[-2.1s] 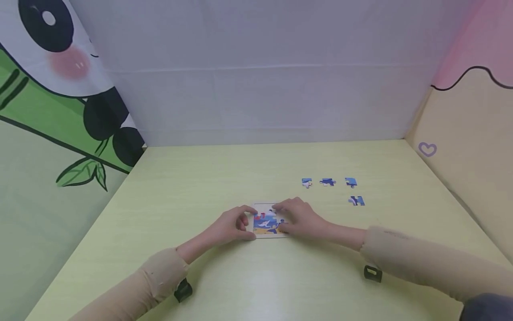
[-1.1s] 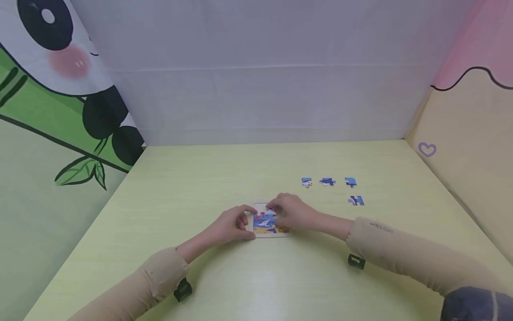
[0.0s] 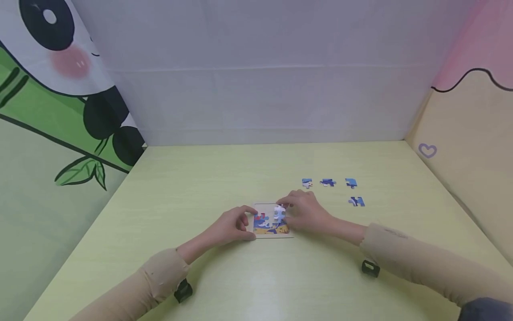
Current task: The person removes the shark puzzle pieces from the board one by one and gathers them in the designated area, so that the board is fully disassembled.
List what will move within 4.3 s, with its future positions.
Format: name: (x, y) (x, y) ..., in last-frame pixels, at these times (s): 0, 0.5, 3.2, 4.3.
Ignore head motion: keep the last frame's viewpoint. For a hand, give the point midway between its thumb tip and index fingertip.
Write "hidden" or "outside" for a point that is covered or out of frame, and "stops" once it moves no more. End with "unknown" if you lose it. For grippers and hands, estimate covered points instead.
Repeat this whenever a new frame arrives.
blue and white shark puzzle piece: (279, 214) (308, 206) (333, 203) hidden
right hand: (274, 211) (302, 203) (327, 201) (302, 196)

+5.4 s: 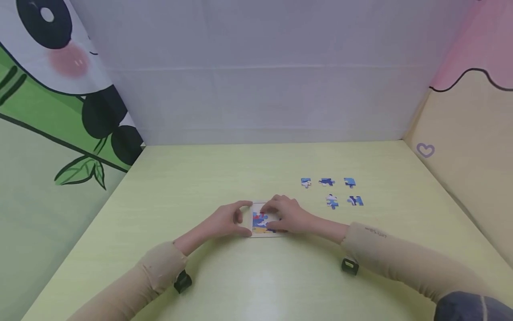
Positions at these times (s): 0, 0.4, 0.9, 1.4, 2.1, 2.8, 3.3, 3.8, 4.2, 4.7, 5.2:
blue and red puzzle piece: (259, 218) (258, 218) (259, 218) (259, 215) (273, 214) (303, 200) (310, 198) stops
right hand: (256, 219) (255, 219) (254, 217) (255, 216) (268, 214) (297, 200) (304, 199) stops

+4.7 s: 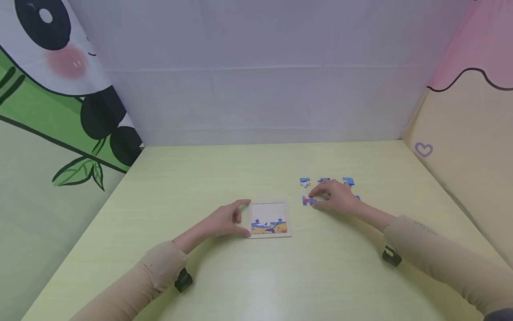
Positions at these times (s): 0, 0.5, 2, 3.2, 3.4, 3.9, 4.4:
right hand: (304, 201) (304, 201) (271, 224) (271, 229) (271, 230) (271, 231) (279, 230)

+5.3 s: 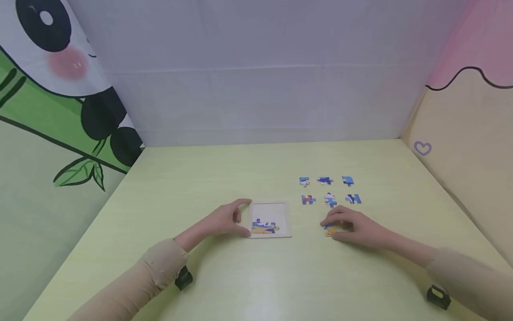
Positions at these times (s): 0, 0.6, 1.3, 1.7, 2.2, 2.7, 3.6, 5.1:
orange and blue corner puzzle piece: (332, 229) (360, 222) stops
right hand: (319, 230) (345, 222) (352, 222) (353, 223) (354, 223) (353, 223) (352, 223) (293, 215)

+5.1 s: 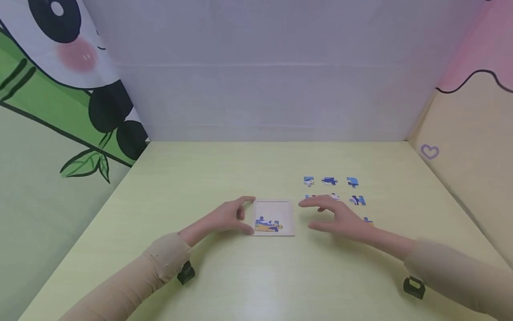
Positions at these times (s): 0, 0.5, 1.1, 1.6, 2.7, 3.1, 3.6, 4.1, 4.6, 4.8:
blue, white and yellow edge puzzle piece: (273, 227) (273, 227) (272, 227) (271, 227) (272, 227) (271, 226) (278, 227) (298, 227) (317, 227) (324, 224)
right hand: (297, 214) (275, 216) (263, 224) (262, 225) (261, 228) (263, 227) (269, 227) (288, 227) (307, 226) (315, 225)

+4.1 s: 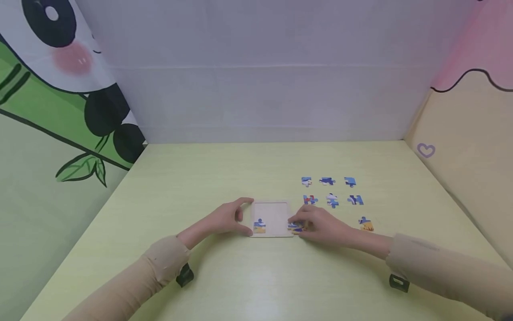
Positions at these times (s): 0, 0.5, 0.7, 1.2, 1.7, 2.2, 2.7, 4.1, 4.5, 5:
blue, white and yellow edge puzzle piece: (296, 228) (315, 227) (321, 225) (331, 224) (340, 225) (339, 225) stops
right hand: (286, 228) (305, 226) (312, 225) (322, 224) (329, 225) (329, 225) (328, 225) (323, 221) (303, 212) (270, 214)

